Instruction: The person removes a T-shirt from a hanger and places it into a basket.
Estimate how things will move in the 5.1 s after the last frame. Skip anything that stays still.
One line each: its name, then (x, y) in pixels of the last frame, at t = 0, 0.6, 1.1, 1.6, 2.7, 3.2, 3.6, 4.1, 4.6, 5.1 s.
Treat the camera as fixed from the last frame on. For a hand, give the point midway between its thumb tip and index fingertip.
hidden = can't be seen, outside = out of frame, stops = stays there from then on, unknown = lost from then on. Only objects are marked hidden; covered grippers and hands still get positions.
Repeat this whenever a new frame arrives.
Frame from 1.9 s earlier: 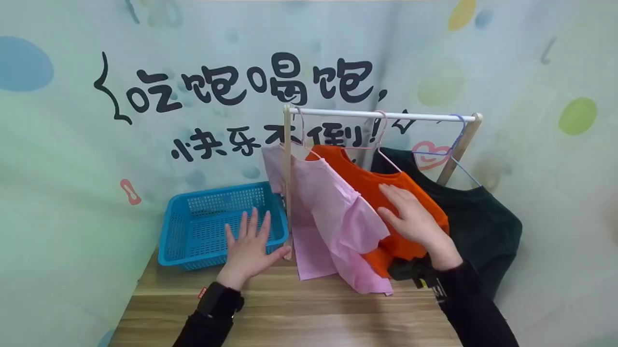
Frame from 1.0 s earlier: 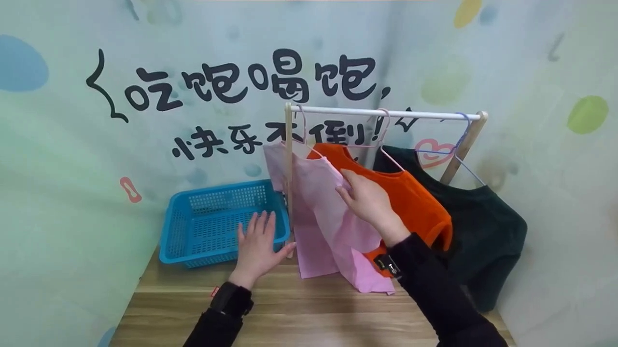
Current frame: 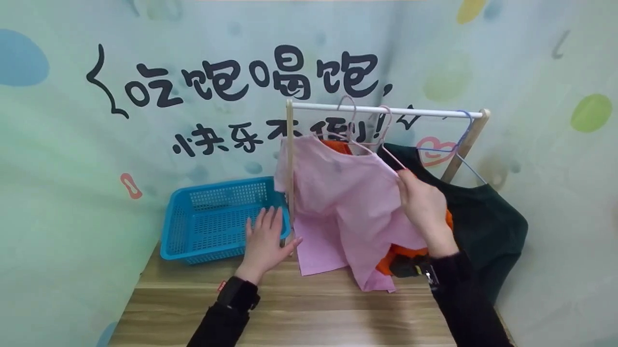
pink T-shirt: (350, 204) (361, 232) (357, 251) (355, 255) (350, 252) (351, 243) (349, 255) (350, 258) (349, 259) (354, 257)
pink wire hanger: (353, 145) (366, 193) (356, 228) (352, 229) (364, 223) (381, 207) (367, 218) (352, 223) (347, 226) (323, 225)
left hand: (290, 216) (291, 214) (299, 216) (298, 232) (296, 226) (280, 221) (280, 214) (297, 229) (285, 228) (259, 231)
right hand: (395, 173) (414, 224) (409, 240) (403, 242) (367, 212) (388, 196) (375, 204) (356, 209) (359, 215) (383, 212)

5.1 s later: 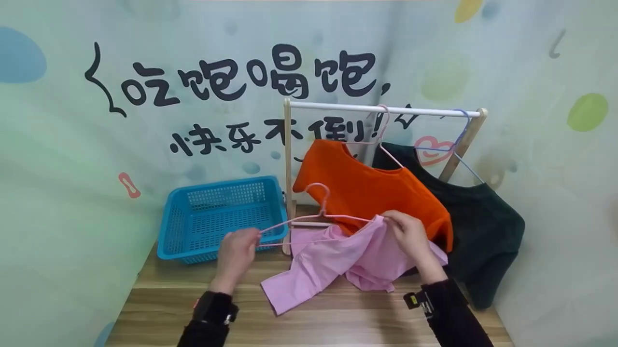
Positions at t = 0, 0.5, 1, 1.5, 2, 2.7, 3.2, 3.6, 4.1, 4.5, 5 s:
pink T-shirt: (352, 256) (349, 259) (350, 263) stops
pink wire hanger: (321, 225) (287, 218) (303, 221) (328, 217) (368, 183) (376, 158) (349, 157) (343, 159) stops
left hand: (257, 231) (225, 234) (243, 231) (264, 222) (249, 219) (256, 226) (288, 237) (311, 252) (323, 267) (316, 277) (303, 252)
right hand: (381, 211) (383, 207) (370, 213) (393, 208) (434, 189) (438, 165) (403, 162) (397, 172) (385, 196) (383, 212) (388, 216)

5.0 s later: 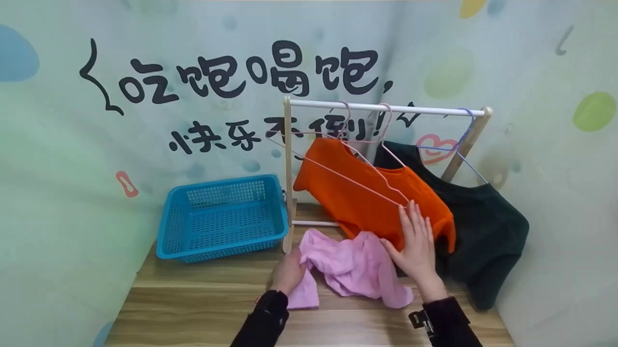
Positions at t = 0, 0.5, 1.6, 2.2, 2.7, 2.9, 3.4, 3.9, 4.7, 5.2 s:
pink T-shirt: (346, 265) (301, 230) (226, 220) stops
orange T-shirt: (373, 200) (373, 200) (373, 200) (373, 200) (369, 207) (369, 209) (376, 206) (380, 223) (384, 244) (376, 242)
pink wire hanger: (382, 146) (382, 146) (382, 146) (382, 146) (381, 146) (382, 145) (404, 141) (411, 178) (413, 220) (386, 233)
left hand: (303, 251) (276, 201) (218, 169) (233, 183) (257, 196) (267, 201) (279, 214) (279, 220) (287, 231) (314, 232)
right hand: (389, 216) (392, 212) (411, 184) (398, 159) (393, 158) (399, 156) (419, 154) (428, 189) (428, 226) (407, 230)

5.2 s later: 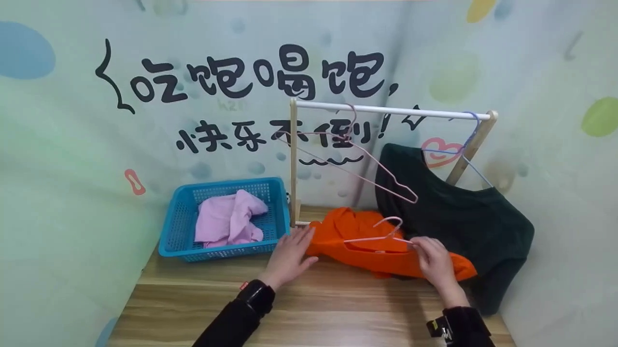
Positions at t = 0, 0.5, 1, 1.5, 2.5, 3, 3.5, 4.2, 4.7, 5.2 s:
orange T-shirt: (377, 247) (371, 248) (371, 244) (373, 244) (358, 263) stops
pink wire hanger: (388, 239) (376, 240) (391, 227) (396, 219) (365, 236) (351, 236) (330, 231) (328, 229) (338, 232) (382, 184)
left hand: (315, 235) (318, 242) (299, 234) (290, 233) (303, 234) (299, 241) (276, 235) (274, 233) (282, 230) (265, 218)
right hand: (410, 236) (397, 234) (409, 226) (414, 222) (388, 226) (381, 226) (407, 223) (400, 217) (391, 227) (434, 200)

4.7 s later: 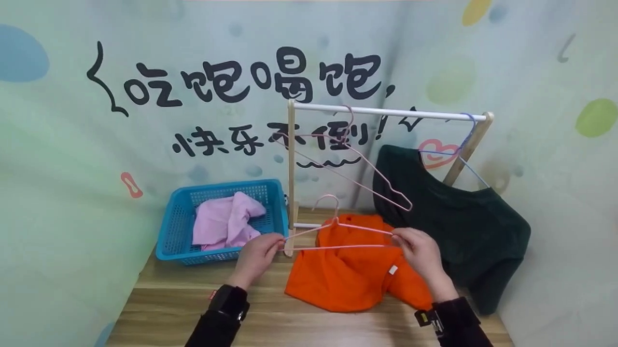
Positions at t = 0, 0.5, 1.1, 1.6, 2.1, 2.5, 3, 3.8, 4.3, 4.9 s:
pink wire hanger: (337, 234) (381, 185) (363, 156) (342, 147) (331, 158) (330, 164) stops
left hand: (282, 233) (264, 221) (269, 231) (269, 230) (278, 232) (288, 238) (299, 252) (318, 258) (319, 251) (330, 251)
right hand: (390, 228) (432, 201) (409, 174) (386, 166) (377, 179) (377, 209) (371, 246) (374, 264) (375, 246) (343, 251)

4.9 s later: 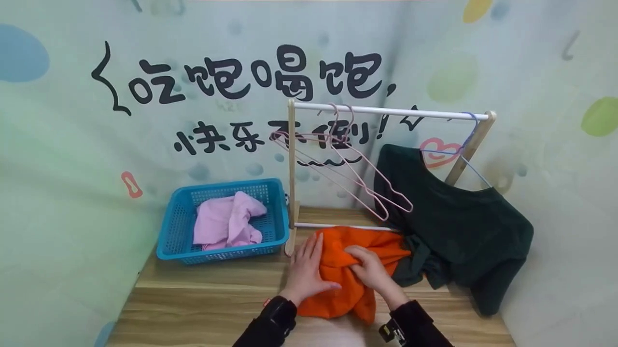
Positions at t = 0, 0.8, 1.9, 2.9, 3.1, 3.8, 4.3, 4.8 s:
orange T-shirt: (348, 270) (333, 270) (291, 220) (233, 197) (231, 210) stops
left hand: (330, 251) (319, 249) (270, 181) (210, 155) (214, 173) (241, 205) unknown
right hand: (344, 250) (339, 249) (359, 253) (367, 253) (371, 252) (392, 234) (409, 206) (436, 167)

